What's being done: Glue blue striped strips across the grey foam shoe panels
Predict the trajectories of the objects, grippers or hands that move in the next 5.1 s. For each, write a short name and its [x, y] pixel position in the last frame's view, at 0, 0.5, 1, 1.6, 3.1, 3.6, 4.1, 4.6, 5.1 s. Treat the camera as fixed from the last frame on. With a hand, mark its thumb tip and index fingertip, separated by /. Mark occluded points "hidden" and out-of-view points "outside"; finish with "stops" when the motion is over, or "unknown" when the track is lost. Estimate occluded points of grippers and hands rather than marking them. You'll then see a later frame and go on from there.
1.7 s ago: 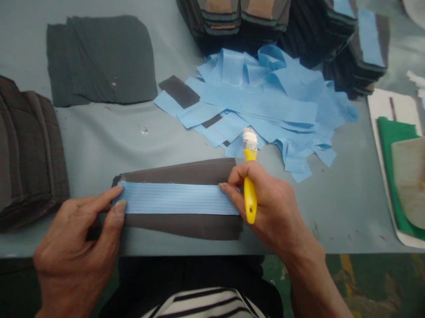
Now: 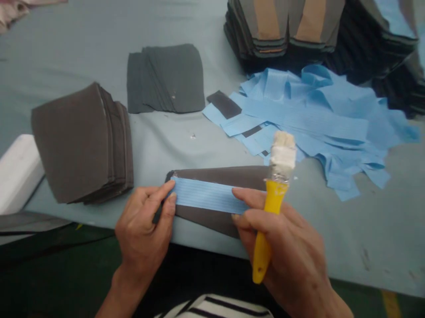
yellow-handled glue brush: [273, 205] [288, 215] [293, 220] [274, 222] hidden hidden hidden outside hidden
dark grey foam shoe panel: [178, 78] [178, 78] [178, 78] [178, 78] [178, 78] [178, 77] [228, 85] [271, 162] [259, 129]
left hand: [172, 197]/[174, 182] [171, 196]/[174, 183] [171, 196]/[174, 182] [169, 196]/[173, 181] [199, 87]/[188, 71] [188, 76]/[179, 67] [191, 29]/[195, 56] [221, 146]/[218, 139] [178, 128]/[211, 131]
right hand: [249, 215]/[244, 225] [249, 219]/[252, 226] [256, 221]/[260, 227] [244, 223]/[246, 227] unknown

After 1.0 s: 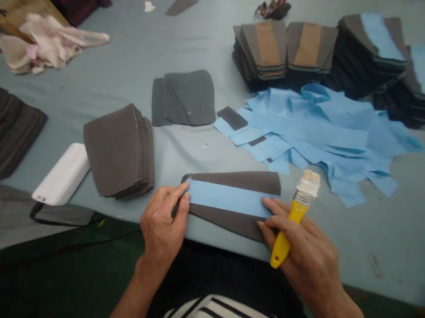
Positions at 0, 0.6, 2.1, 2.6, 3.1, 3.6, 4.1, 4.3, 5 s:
yellow-handled glue brush: [295, 218] [277, 218] hidden hidden hidden [414, 173] hidden hidden [308, 231]
dark grey foam shoe panel: [193, 96] [193, 96] [193, 96] [193, 96] [235, 108] [264, 163] [256, 139] [252, 144] [228, 195]
left hand: [186, 195]/[188, 183] [185, 194]/[187, 182] [211, 103]/[202, 91] [202, 95]/[194, 88] [212, 76]/[212, 88] [231, 150]/[228, 146] [196, 137]/[222, 140] [202, 149]/[219, 147] [196, 179]/[189, 162]
right hand: [262, 220]/[265, 225] [250, 219]/[251, 222] unknown

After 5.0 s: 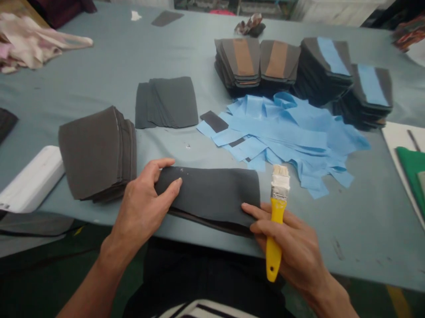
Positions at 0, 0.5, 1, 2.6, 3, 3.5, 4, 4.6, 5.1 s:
yellow-handled glue brush: [276, 221] [276, 220] [280, 221] [193, 164] [129, 121] [130, 107] [125, 92] [125, 103] [192, 126]
left hand: [176, 179]/[171, 163] [177, 186]/[176, 180] [178, 187]/[178, 181] [77, 184]/[83, 174] [75, 168]/[87, 156] [81, 166]/[95, 157] [76, 165]/[95, 155] [78, 166]/[95, 156] [80, 168]/[94, 158]
right hand: [261, 223]/[250, 232] [245, 232]/[251, 234] [246, 230]/[253, 233] [216, 161]/[187, 157] [120, 102]/[125, 129] [111, 88]/[134, 113] [103, 72]/[128, 97] [98, 77]/[140, 100] [181, 100]/[201, 126]

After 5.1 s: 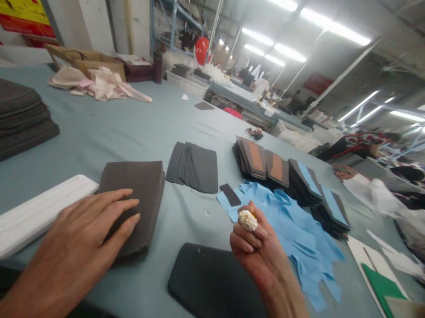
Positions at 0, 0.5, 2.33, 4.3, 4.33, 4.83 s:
yellow-handled glue brush: [248, 219] [299, 289] outside outside outside outside
left hand: [127, 218]/[135, 205] outside outside outside outside outside
right hand: [252, 204]/[249, 217] [321, 270]/[298, 270] outside outside outside outside

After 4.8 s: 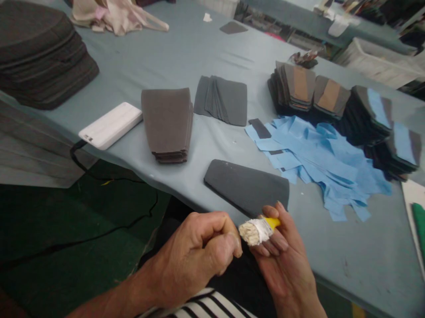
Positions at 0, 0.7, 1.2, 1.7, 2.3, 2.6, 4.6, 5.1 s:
yellow-handled glue brush: [263, 228] [275, 227] [290, 237] [358, 233] [284, 227] [283, 229] outside outside
left hand: [235, 241]/[229, 260] [243, 249]/[235, 261] [224, 252]/[218, 260] [194, 233]/[185, 250] [282, 247]/[267, 261] [304, 254]/[275, 264] outside outside
right hand: [277, 200]/[269, 216] [294, 201]/[280, 221] [296, 211]/[280, 236] [340, 204]/[354, 229] [293, 207]/[284, 218] [296, 209]/[283, 218] [413, 316]/outside outside

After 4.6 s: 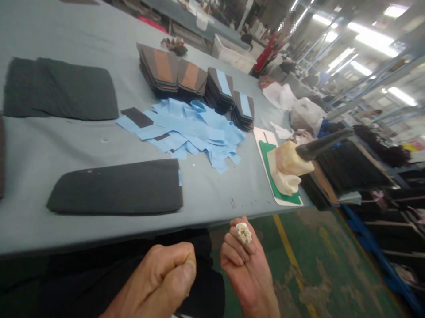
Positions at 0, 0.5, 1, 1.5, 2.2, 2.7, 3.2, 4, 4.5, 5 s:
yellow-handled glue brush: [244, 232] [273, 250] [275, 251] [276, 249] [280, 256] [341, 284] [314, 255] [278, 236] [275, 238] [271, 241]
left hand: [208, 258]/[180, 292] [263, 255]/[250, 268] [270, 249]/[263, 262] [270, 247]/[262, 259] [248, 258]/[247, 261] [257, 260]/[249, 265] [270, 240]/[257, 259] [219, 229]/[227, 309] [237, 232]/[238, 292] [243, 237]/[246, 300]
right hand: [246, 220]/[245, 235] [277, 234]/[272, 248] [290, 234]/[277, 247] [291, 230]/[277, 246] [291, 235]/[281, 253] [361, 271]/[351, 291] [329, 251]/[309, 255] [258, 229]/[254, 226] [259, 235]/[252, 232] [264, 239]/[260, 243]

